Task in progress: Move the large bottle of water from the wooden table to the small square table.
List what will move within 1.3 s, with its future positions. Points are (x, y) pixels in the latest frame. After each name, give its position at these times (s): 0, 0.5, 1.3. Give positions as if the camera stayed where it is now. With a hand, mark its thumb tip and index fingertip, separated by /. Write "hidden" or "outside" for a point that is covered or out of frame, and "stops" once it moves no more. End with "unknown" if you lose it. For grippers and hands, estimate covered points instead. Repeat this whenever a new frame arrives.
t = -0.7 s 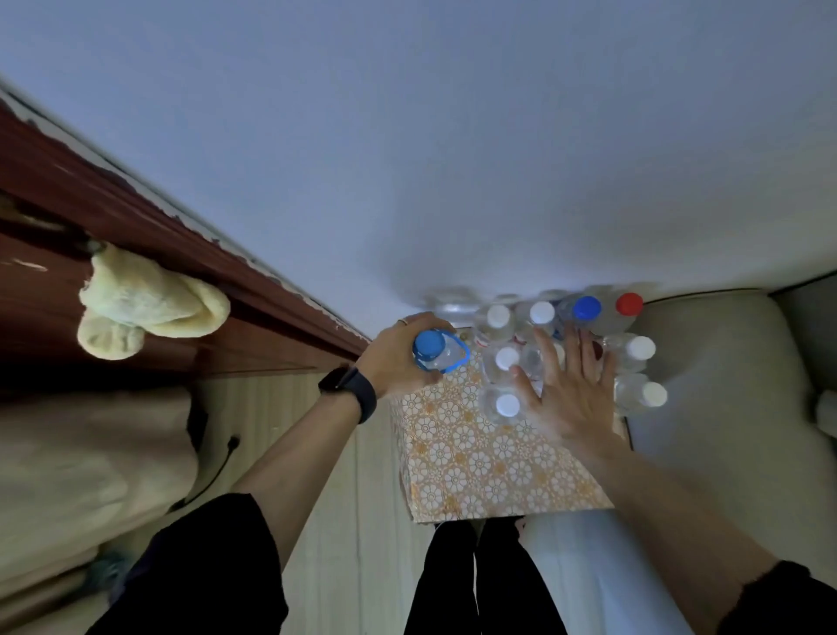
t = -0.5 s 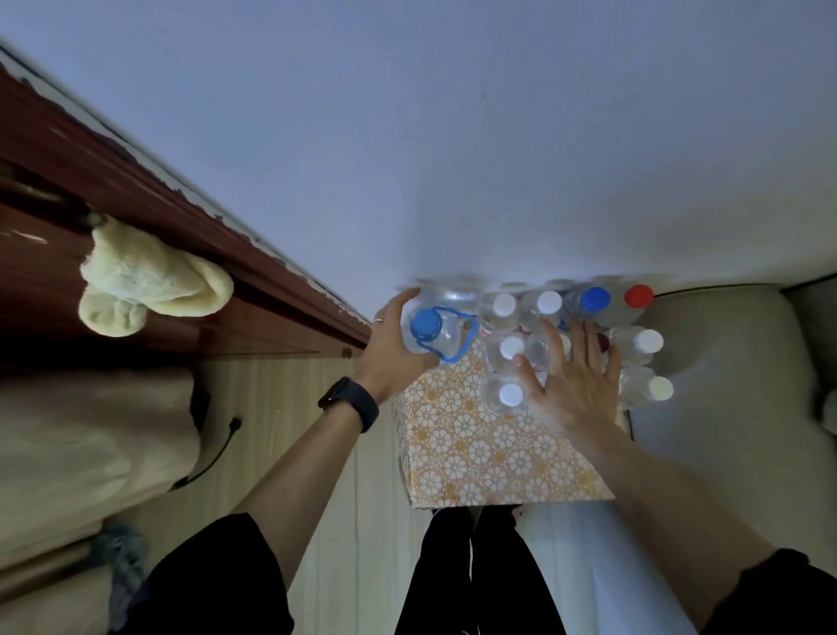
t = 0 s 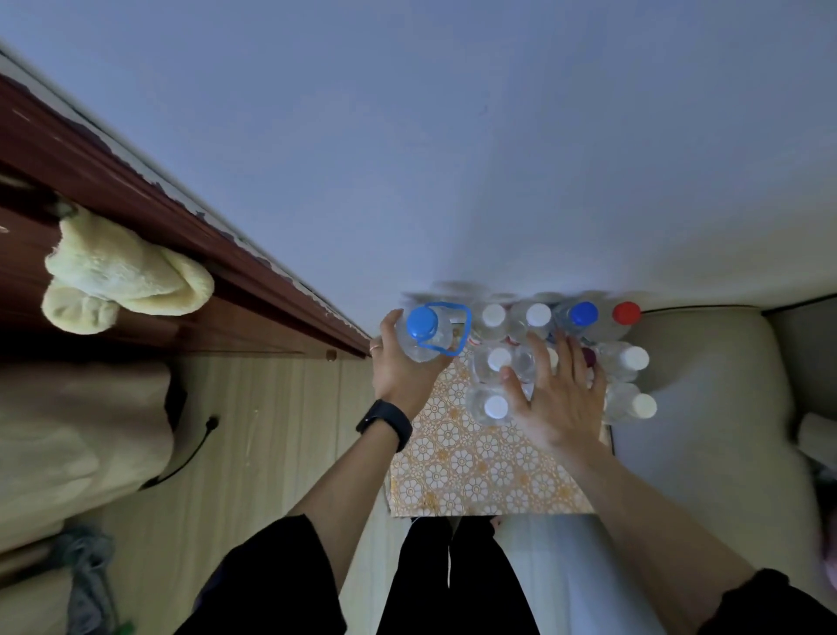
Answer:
left hand: (455, 353)/(405, 312) (447, 375)/(431, 299) (452, 375)/(407, 319)

